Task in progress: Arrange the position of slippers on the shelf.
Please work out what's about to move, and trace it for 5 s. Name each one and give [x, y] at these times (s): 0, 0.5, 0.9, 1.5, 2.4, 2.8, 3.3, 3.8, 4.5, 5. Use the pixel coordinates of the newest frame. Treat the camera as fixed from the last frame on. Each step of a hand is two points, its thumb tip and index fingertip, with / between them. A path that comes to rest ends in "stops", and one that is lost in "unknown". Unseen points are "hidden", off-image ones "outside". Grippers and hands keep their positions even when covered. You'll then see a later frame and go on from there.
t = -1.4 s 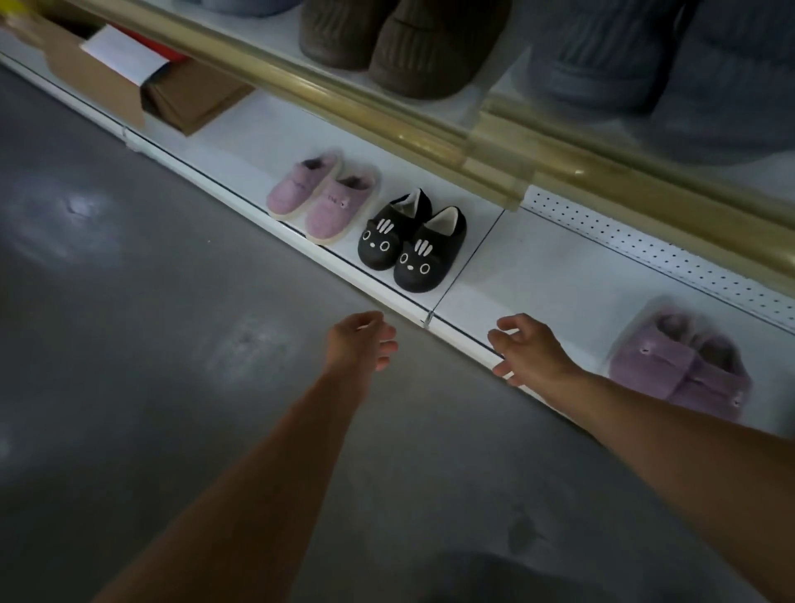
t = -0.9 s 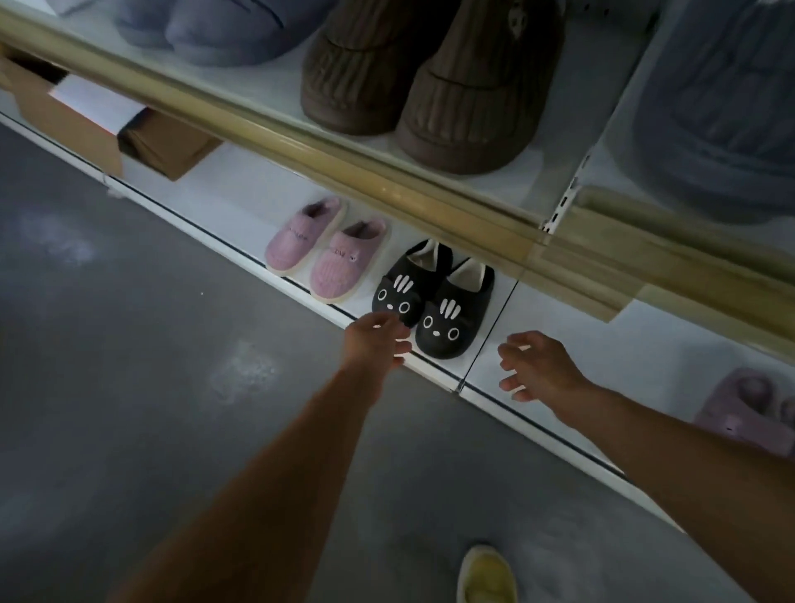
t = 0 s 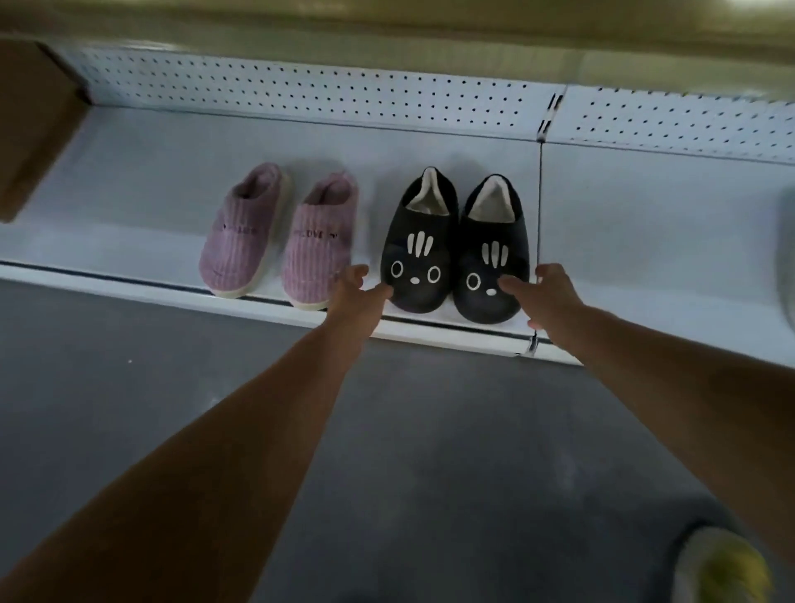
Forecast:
black cat-face slipper: [420, 242] [419, 246] [434, 253] [568, 253] [597, 256] [605, 251] stops
black cat-face slipper: [491, 250] [489, 254] [505, 250] [644, 261] [670, 267] [691, 252] stops
pink ribbed LOVE slipper: [244, 230] [244, 230] [244, 230] [244, 230] [244, 230] [244, 230] [251, 220] [257, 221] [385, 222] [388, 233]
pink ribbed LOVE slipper: [320, 240] [320, 240] [320, 240] [320, 240] [320, 240] [320, 240] [320, 240] [314, 240] [434, 243] [439, 252]
left hand: [391, 287]/[368, 267] [414, 258]/[391, 267] [445, 272]/[422, 275] [590, 274]/[555, 272] [613, 277]/[579, 278] [472, 267]/[472, 269] [261, 267]/[229, 243] [265, 274]/[231, 247] [394, 269]/[349, 242] [405, 265]/[372, 217]
right hand: [498, 278]/[534, 270] [489, 281]/[513, 287] [518, 275]/[529, 280] [682, 294]/[673, 298] [723, 280]/[754, 262] [527, 264]/[524, 237] [335, 291]/[374, 233] [287, 286]/[333, 212] [420, 276]/[464, 223] [423, 270]/[461, 205]

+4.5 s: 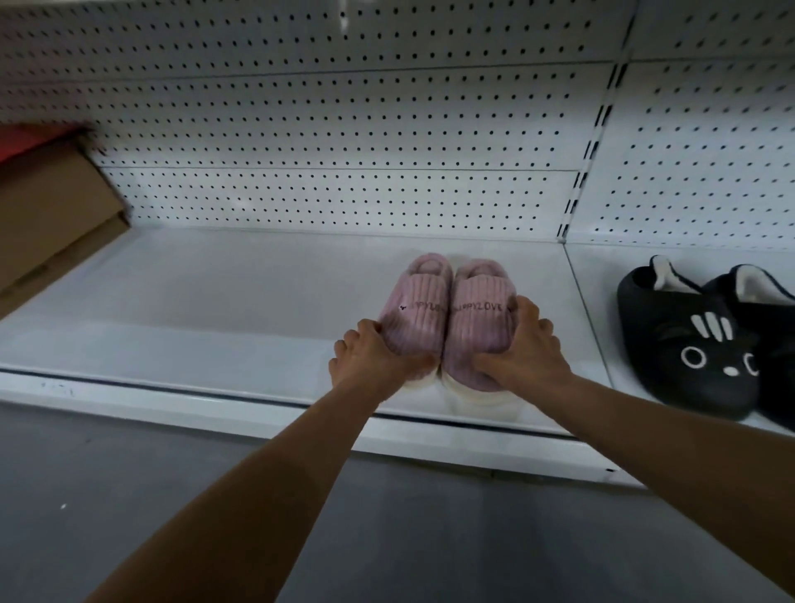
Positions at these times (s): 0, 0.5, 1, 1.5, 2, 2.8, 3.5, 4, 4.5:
black cat-face slipper: [683, 342] [683, 342] [683, 342] [683, 335] [727, 335] [698, 342] [701, 335] [696, 341] [696, 341]
black cat-face slipper: [764, 336] [764, 336] [764, 336] outside outside outside [774, 344] [761, 349] [761, 349]
pink ribbed LOVE slipper: [415, 313] [421, 322] [446, 296] [432, 314] [439, 306] [429, 316] [429, 316] [429, 316] hidden
pink ribbed LOVE slipper: [478, 326] [487, 332] [514, 324] [514, 316] [520, 321] [497, 320] stops
left hand: [434, 355]/[377, 330] [452, 342]/[404, 301] [496, 330]/[464, 273] [531, 379]/[503, 297] [469, 325]/[413, 287] [672, 359]/[622, 273] [738, 410]/[699, 324] outside outside
right hand: [468, 362]/[511, 301] [472, 353]/[505, 284] [590, 288]/[600, 253] [678, 389]/[698, 303] [560, 360]/[584, 277] [687, 333]/[715, 263] outside outside outside

